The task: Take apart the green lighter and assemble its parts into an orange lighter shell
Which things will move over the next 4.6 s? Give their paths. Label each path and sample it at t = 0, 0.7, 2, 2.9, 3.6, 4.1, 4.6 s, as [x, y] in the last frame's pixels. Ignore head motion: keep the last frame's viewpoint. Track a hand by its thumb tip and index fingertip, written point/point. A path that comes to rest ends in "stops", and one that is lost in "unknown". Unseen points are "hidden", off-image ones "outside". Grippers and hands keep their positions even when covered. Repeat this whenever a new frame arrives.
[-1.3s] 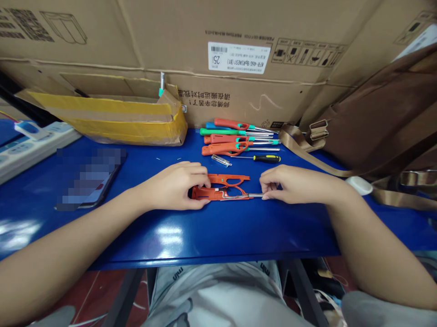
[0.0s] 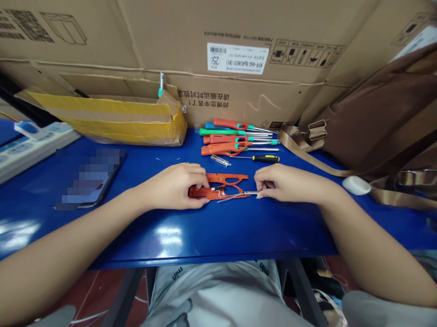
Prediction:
metal lighter nozzle with wires: [255, 193] [245, 194] hidden hidden hidden [260, 198] [260, 198]
left hand: [207, 199]/[203, 195] [206, 199]/[202, 195] [211, 189]/[213, 192] [213, 194]/[214, 193] [214, 200]/[219, 194] [213, 204]/[218, 196] [214, 205]/[222, 198]
right hand: [259, 196]/[266, 195] [243, 194]/[249, 195] [238, 203]/[235, 203] [236, 202]/[238, 205] [231, 195]/[221, 188] [235, 166]/[231, 162] [192, 169]/[181, 168]

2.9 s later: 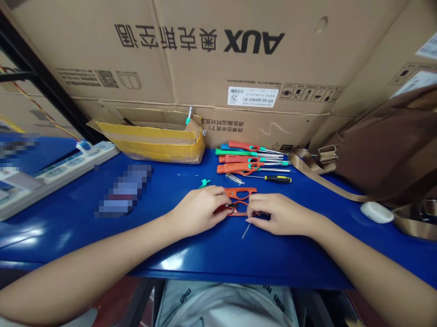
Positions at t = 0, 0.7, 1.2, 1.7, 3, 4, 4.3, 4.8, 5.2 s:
metal lighter nozzle with wires: hidden hidden [274, 217] [274, 217] hidden hidden hidden [297, 205] [298, 205]
teal plastic trigger: [204, 183] [204, 183] [204, 183] [204, 184] [247, 211] [243, 210] stops
left hand: [229, 210]/[229, 208] [230, 215]/[234, 210] [229, 219]/[234, 212] [230, 220]/[238, 214] [230, 218]/[235, 213] stops
right hand: [251, 219]/[252, 222] [246, 212]/[237, 204] [250, 184]/[245, 180] [210, 185]/[201, 183] [256, 212]/[259, 215] [253, 212]/[256, 217] stops

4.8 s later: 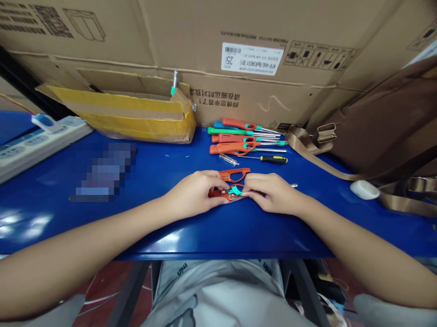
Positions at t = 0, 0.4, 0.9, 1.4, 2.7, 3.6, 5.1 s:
orange lighter shell half (base): [227, 193] [226, 193] [228, 194] [232, 194] [231, 194] [231, 192] [229, 184]
metal lighter nozzle with wires: [293, 185] [293, 185] [296, 187] hidden hidden [294, 193] [305, 192]
teal plastic trigger: [236, 191] [235, 191] [236, 190] [239, 189] [237, 191] [236, 189] [240, 183]
left hand: [226, 200]/[230, 192] [227, 201]/[228, 193] [228, 198]/[231, 195] [231, 199]/[233, 194] [228, 199]/[227, 197] [224, 197]/[232, 192] [200, 165]/[205, 167]
right hand: [244, 192]/[248, 199] [245, 192]/[248, 200] [244, 192]/[247, 196] [247, 192]/[250, 195] [244, 193]/[246, 197] [240, 202]/[240, 202] [246, 193]/[250, 198]

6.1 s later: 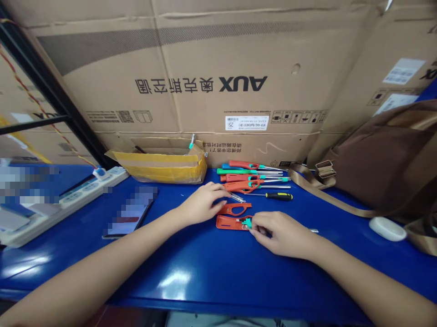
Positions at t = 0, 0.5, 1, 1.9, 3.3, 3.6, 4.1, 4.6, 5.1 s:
metal lighter nozzle with wires: [313, 231] hidden hidden [311, 227] [289, 210] stops
clear lighter fuel tank: [236, 197] [241, 194] [241, 189] [240, 218] [237, 221] stops
left hand: [224, 202]/[232, 198] [238, 197]/[242, 194] [241, 190]/[236, 190] [238, 224]/[247, 218] [239, 219]/[241, 236] stops
right hand: [254, 231]/[262, 237] [258, 230]/[265, 236] [260, 229]/[267, 235] [253, 225]/[253, 229] [251, 224]/[248, 229] stops

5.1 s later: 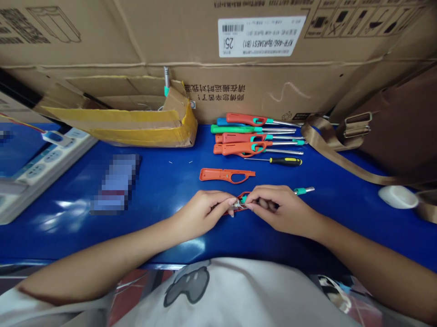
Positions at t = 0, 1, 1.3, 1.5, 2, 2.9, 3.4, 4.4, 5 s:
metal lighter nozzle with wires: [300, 192] [302, 196] [302, 196] [302, 195] [303, 196] [303, 197] [311, 197] [313, 201] [315, 201]
clear lighter fuel tank: [234, 203] [231, 206] [230, 206] [231, 205] [230, 205] [231, 207] [226, 206] [223, 201] [230, 197]
left hand: [236, 201]/[240, 213] [240, 208]/[245, 210] [241, 208]/[246, 208] [242, 207]/[246, 209] [241, 207]/[247, 206] [242, 210]/[250, 205] [231, 210]/[239, 204] [230, 205]/[232, 202] [231, 209]/[244, 205]
right hand: [249, 205]/[246, 209] [246, 203]/[245, 208] [247, 203]/[245, 208] [246, 203]/[246, 209] [248, 203]/[246, 208] [248, 206]/[243, 207] [253, 201]/[246, 194] [251, 184]/[247, 182] [262, 199]/[259, 202]

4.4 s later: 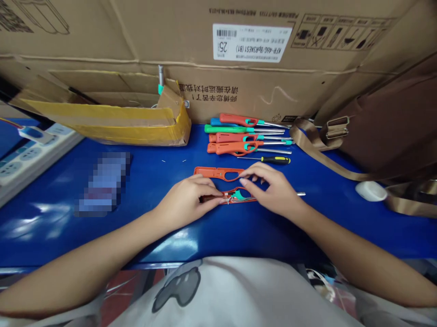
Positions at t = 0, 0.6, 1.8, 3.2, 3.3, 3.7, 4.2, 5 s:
orange lighter shell half (cover): [221, 174] [221, 174] [220, 174] [229, 194] stops
metal lighter nozzle with wires: [300, 194] [302, 194] [264, 199] [303, 197] [301, 197] [298, 195] [293, 190] [295, 195]
left hand: [224, 201]/[226, 199] [225, 205]/[237, 202] [222, 205]/[237, 201] [223, 204]/[233, 190] [222, 204]/[230, 190] [218, 203]/[222, 193] [215, 201]/[218, 192] [216, 202]/[216, 194]
right hand: [243, 181]/[240, 179] [254, 195]/[252, 198] [252, 176]/[245, 170] [241, 202]/[234, 189] [239, 202]/[234, 188] [236, 205]/[233, 189] stops

